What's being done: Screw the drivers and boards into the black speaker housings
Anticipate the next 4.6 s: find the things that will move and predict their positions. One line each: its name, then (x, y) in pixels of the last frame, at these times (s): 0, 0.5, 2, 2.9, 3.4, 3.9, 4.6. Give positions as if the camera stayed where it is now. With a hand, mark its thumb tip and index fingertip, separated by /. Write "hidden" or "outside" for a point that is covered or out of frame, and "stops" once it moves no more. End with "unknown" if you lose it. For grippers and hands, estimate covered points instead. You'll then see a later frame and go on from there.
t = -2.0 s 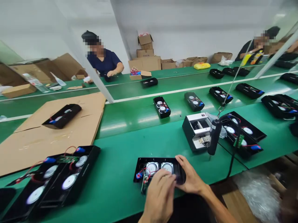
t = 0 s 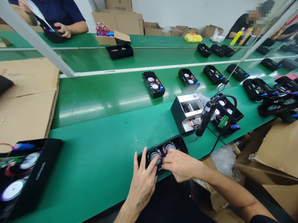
black speaker housing with two drivers: (162, 156) (162, 151) (164, 142) (162, 151) (164, 149) stops
black corded electric screwdriver: (206, 118) (206, 118) (206, 118) (216, 125) (207, 116) (233, 113) (218, 114)
left hand: (158, 171)/(161, 161) (158, 164)/(159, 160) (157, 159)/(152, 158) (157, 164)/(155, 164) (158, 159)/(157, 161) stops
right hand: (169, 170)/(166, 172) (164, 166)/(160, 163) (159, 156)/(155, 152) (205, 125)/(208, 123) (194, 118)/(199, 117) (212, 109)/(219, 108) (201, 115)/(206, 112)

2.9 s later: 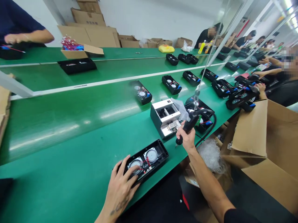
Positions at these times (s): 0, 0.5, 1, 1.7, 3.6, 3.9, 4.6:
black corded electric screwdriver: (188, 126) (179, 120) (196, 114) (186, 117) (157, 177) (149, 186) (185, 120)
left hand: (141, 178)/(139, 178) (141, 172)/(140, 174) (143, 172)/(141, 174) (143, 172)/(141, 174) (142, 173)/(147, 166) (140, 173)/(147, 167) (151, 173)/(149, 166)
right hand: (179, 128)/(183, 125) (169, 124)/(173, 121) (180, 113)/(186, 111) (172, 120)/(177, 116) (128, 190)/(133, 182) (126, 199)/(132, 184) (172, 124)/(176, 119)

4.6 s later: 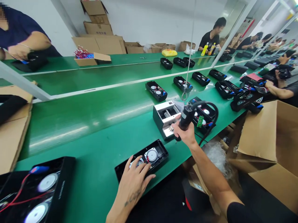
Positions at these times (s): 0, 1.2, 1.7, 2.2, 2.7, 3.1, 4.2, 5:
black speaker housing with two drivers: (143, 161) (138, 160) (138, 165) (129, 155) (123, 102) stops
black speaker housing with two drivers: (43, 195) (43, 195) (43, 195) (43, 195) (43, 195) (31, 209) (137, 166) (139, 164)
black corded electric screwdriver: (185, 120) (175, 164) (191, 143) (181, 123) stops
left hand: (152, 171)/(151, 165) (150, 169)/(152, 166) (121, 176)/(133, 170) (125, 164)/(131, 164) (122, 135)/(125, 129) outside/(48, 212) (125, 184)/(126, 180) (136, 183)/(137, 173)
right hand: (172, 124)/(176, 119) (151, 166)/(157, 158) (172, 145)/(177, 138) (175, 146)/(181, 140) (169, 151)/(169, 148) (164, 156)/(164, 151) (168, 168)/(167, 168) (145, 173)/(145, 174)

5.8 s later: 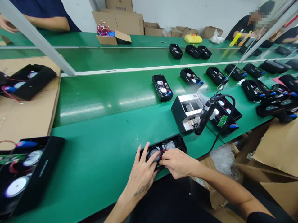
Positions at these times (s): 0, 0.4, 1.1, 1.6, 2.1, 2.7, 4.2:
black speaker housing with two drivers: (162, 153) (164, 149) (164, 146) (165, 151) (166, 149) stops
black corded electric screwdriver: (205, 116) (205, 116) (205, 116) (205, 117) (210, 124) (211, 122) hidden
left hand: (154, 167)/(159, 161) (156, 154)/(148, 153) (156, 154)/(149, 154) (155, 162)/(155, 162) (157, 162)/(156, 162) (157, 160)/(156, 162) (159, 159)/(159, 160)
right hand: (166, 166)/(162, 166) (159, 152)/(150, 146) (158, 152)/(151, 146) (186, 133)/(190, 123) (203, 123)/(206, 121) (199, 123)/(203, 118) unknown

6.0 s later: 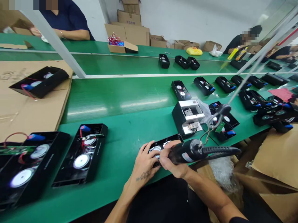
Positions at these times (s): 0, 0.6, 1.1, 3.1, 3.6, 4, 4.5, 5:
black speaker housing with two drivers: (162, 149) (164, 150) (165, 151) (163, 149) (160, 150) (159, 119) (158, 86) (158, 86)
black corded electric screwdriver: hidden (210, 149) (208, 157) hidden (202, 155) (204, 123) stops
left hand: (161, 163)/(162, 160) (159, 164)/(162, 165) (161, 162)/(161, 165) (155, 162)/(162, 158) (153, 160)/(154, 159) unknown

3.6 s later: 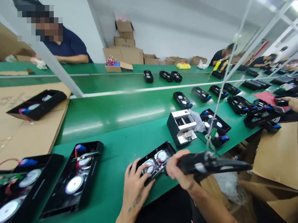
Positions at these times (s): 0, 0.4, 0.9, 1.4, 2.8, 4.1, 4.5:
black speaker housing with two drivers: (155, 162) (153, 131) (150, 101) stops
black speaker housing with two drivers: (78, 177) (78, 177) (78, 177) (73, 179) (160, 159) (163, 158) (163, 157)
black corded electric screwdriver: (193, 164) (196, 131) stops
right hand: (171, 165)/(175, 159) (191, 145)/(200, 140) (182, 155)/(182, 150) (174, 160)/(175, 153) (165, 161)/(162, 163) (158, 164)/(153, 160) (157, 166)/(152, 159)

